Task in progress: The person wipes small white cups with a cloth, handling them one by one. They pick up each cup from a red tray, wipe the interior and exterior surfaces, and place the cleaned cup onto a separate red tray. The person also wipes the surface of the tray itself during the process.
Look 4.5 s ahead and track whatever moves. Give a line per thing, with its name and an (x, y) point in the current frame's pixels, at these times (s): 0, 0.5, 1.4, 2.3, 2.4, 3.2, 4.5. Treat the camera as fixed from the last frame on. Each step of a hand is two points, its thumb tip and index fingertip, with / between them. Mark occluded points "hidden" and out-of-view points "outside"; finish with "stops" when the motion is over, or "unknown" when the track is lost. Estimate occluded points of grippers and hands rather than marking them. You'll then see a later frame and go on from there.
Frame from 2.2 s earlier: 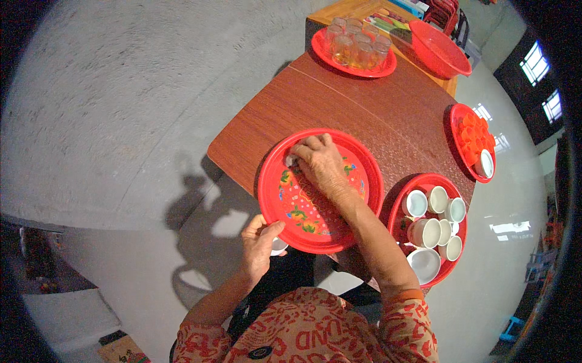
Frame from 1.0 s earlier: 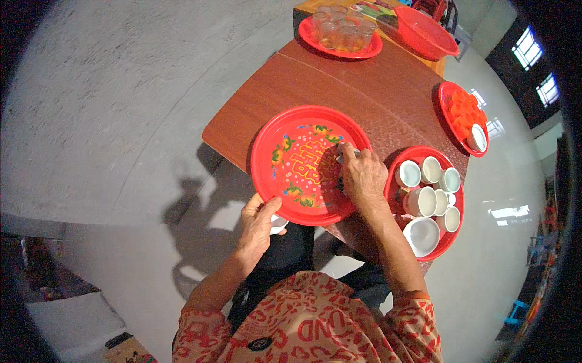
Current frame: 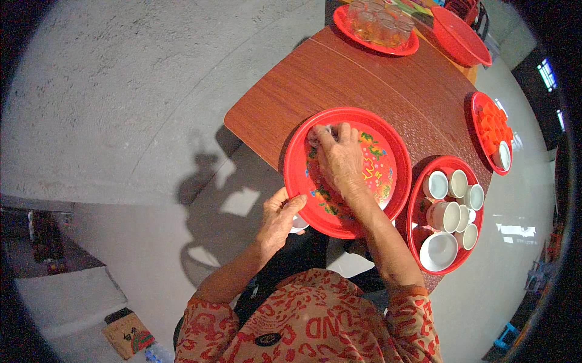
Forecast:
red floral tray: (347, 172) (345, 172) (345, 175) (340, 171) (339, 170) (334, 162) (355, 172)
grey cloth: (318, 135) (323, 202) (305, 147) (349, 248) (349, 248) (380, 166) (387, 242)
small white cup: (297, 223) (296, 220) (298, 225) (289, 221) (289, 221) (285, 213) (363, 217)
left hand: (303, 195)/(307, 192) (296, 189)/(301, 193) (302, 198)/(305, 196) (292, 191)/(293, 195) (293, 190)/(294, 194) (290, 182)/(291, 186) (367, 232)/(363, 192)
right hand: (322, 147)/(317, 134) (335, 217)/(319, 214) (308, 151)/(307, 140) (347, 221)/(350, 220) (341, 214)/(344, 211) (364, 195)/(362, 191) (389, 243)/(397, 224)

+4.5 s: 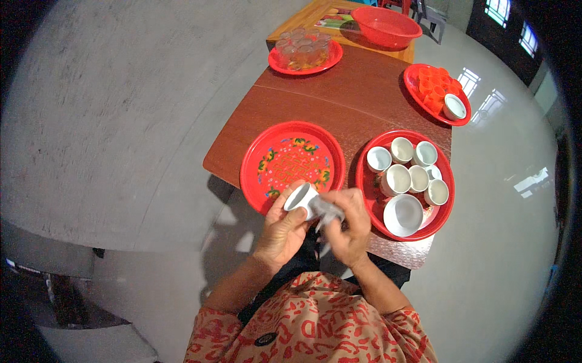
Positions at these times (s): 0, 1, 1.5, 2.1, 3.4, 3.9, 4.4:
grey cloth: (326, 214) (355, 229) (368, 220) (357, 224) (354, 219) (349, 216) (339, 221)
small white cup: (302, 200) (332, 203) (343, 215) (340, 208) (334, 199) stops
left hand: (303, 209)/(301, 182) (336, 217)/(328, 178) (349, 233)/(343, 190) (342, 228)/(338, 210) (324, 205)/(329, 192) (320, 200)/(328, 185) (312, 196)/(333, 192)
right hand: (332, 216)/(327, 196) (361, 215)/(363, 211) (366, 205)/(364, 201) (355, 228)/(359, 215) (361, 204)/(352, 193) (349, 221)/(353, 202) (341, 228)/(340, 212)

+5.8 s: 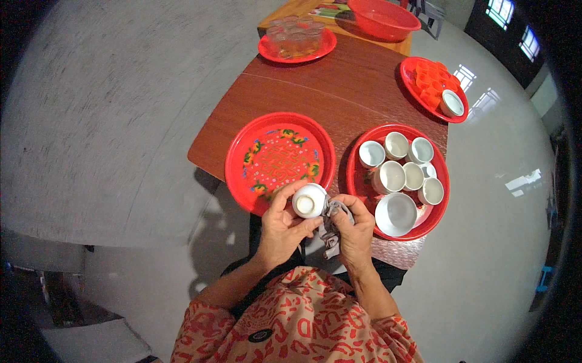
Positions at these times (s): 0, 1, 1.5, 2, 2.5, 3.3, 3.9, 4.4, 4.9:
grey cloth: (334, 225) (334, 210) (343, 207) (343, 207) (343, 207) (343, 207) (343, 207) (345, 205) (339, 223)
small white cup: (309, 201) (291, 205) (281, 149) (280, 134) (281, 134) (286, 141) stops
left hand: (321, 222)/(307, 183) (303, 220)/(291, 190) (286, 159)/(271, 142) (288, 142)/(272, 126) (286, 143)/(272, 126) (292, 152)/(279, 131) (295, 154)/(279, 125) (356, 168)/(360, 154) (374, 196)/(383, 186)
right hand: (335, 208)/(335, 201) (327, 213)/(331, 190) (289, 166)/(291, 140) (299, 186)/(295, 165) (291, 203)/(291, 189) (287, 225)/(292, 215) (289, 233)/(293, 221) (330, 236)/(337, 221) (328, 231)/(332, 210)

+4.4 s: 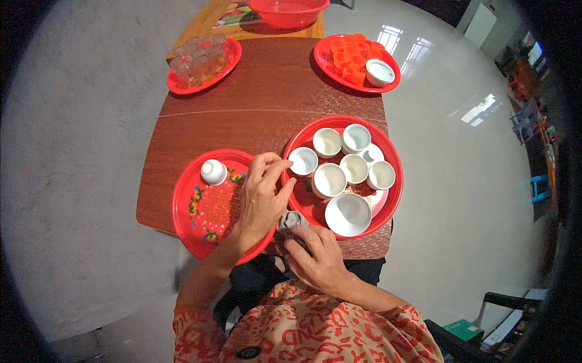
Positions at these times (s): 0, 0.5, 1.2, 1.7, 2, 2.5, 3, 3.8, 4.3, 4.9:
grey cloth: (292, 223) (294, 241) (287, 240) (300, 246) (381, 202) (377, 201) (354, 210) (368, 206) (353, 212) (338, 228)
white cup with red mark: (329, 180) (325, 179) (325, 174) (318, 171) (348, 184) (361, 190) (357, 193) (350, 213) (346, 219) (324, 226)
left hand: (291, 182)/(291, 166) (321, 201)/(326, 188) (323, 189)/(323, 177) (314, 179)/(316, 168) (338, 192)/(342, 173) (357, 209)/(360, 193) (350, 212)/(352, 198) (351, 228)/(351, 197) (348, 238)/(347, 191) (330, 247)/(325, 198)
right hand: (290, 256)/(290, 242) (287, 250)/(282, 231) (280, 242)/(274, 225) (310, 246)/(308, 233) (383, 203)/(397, 191) (382, 187)/(378, 176) (355, 218)/(361, 206) (362, 213)/(361, 197) (357, 224)/(355, 212) (350, 243)/(338, 231)

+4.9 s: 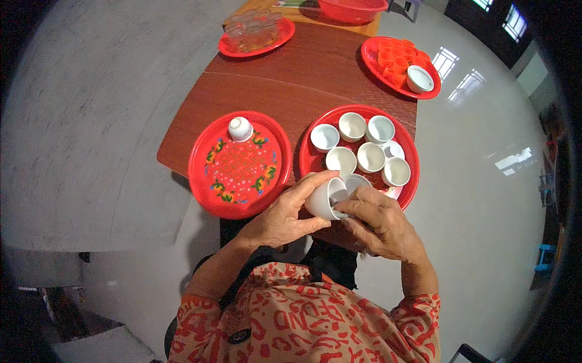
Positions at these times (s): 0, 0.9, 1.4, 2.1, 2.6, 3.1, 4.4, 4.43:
grey cloth: (340, 205) (327, 216) (328, 213) (331, 210) (344, 213) hidden (333, 223) (338, 219)
white cup with red mark: (326, 199) (313, 214) (319, 214) (322, 215) (331, 210) (336, 209) stops
left hand: (327, 225)/(336, 174) (311, 233)/(324, 189) (309, 219)/(324, 194) (302, 195)/(336, 198) (317, 199)/(341, 191) (341, 221)/(349, 186) (347, 237)/(347, 190) (347, 239)/(347, 191)
right hand: (348, 226)/(339, 208) (331, 230)/(328, 219) (341, 224)/(335, 209) (331, 212)/(332, 199) (345, 218)/(352, 209) (347, 220)/(353, 215) (346, 230)/(353, 223) (350, 226)/(358, 218)

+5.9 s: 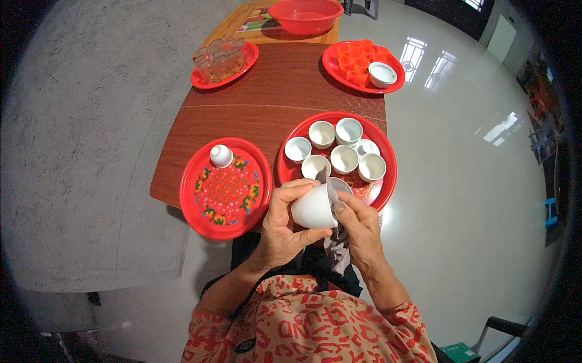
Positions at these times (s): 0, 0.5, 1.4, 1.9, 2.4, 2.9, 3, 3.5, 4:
grey cloth: (336, 231) (325, 192) (327, 204) (317, 211) (323, 197) (332, 201) (336, 197) (319, 214) (333, 208)
white cup with red mark: (314, 208) (324, 212) (314, 204) (313, 199) (314, 204) (319, 218) (319, 218) (309, 196) (312, 208)
left hand: (332, 235)/(309, 188) (317, 235)/(320, 219) (314, 224)/(318, 215) (310, 223)/(313, 209) (311, 225)/(316, 214) (308, 233)/(320, 220) (309, 233)/(322, 220) (297, 210)/(309, 198) (306, 220)/(315, 205)
right hand: (336, 205)/(323, 197) (330, 200)/(331, 192) (336, 203)/(321, 186) (312, 223)/(310, 208) (326, 207)/(321, 190) (335, 203)/(324, 192) (336, 193)/(322, 186) (326, 225)/(323, 210) (333, 208)/(329, 197)

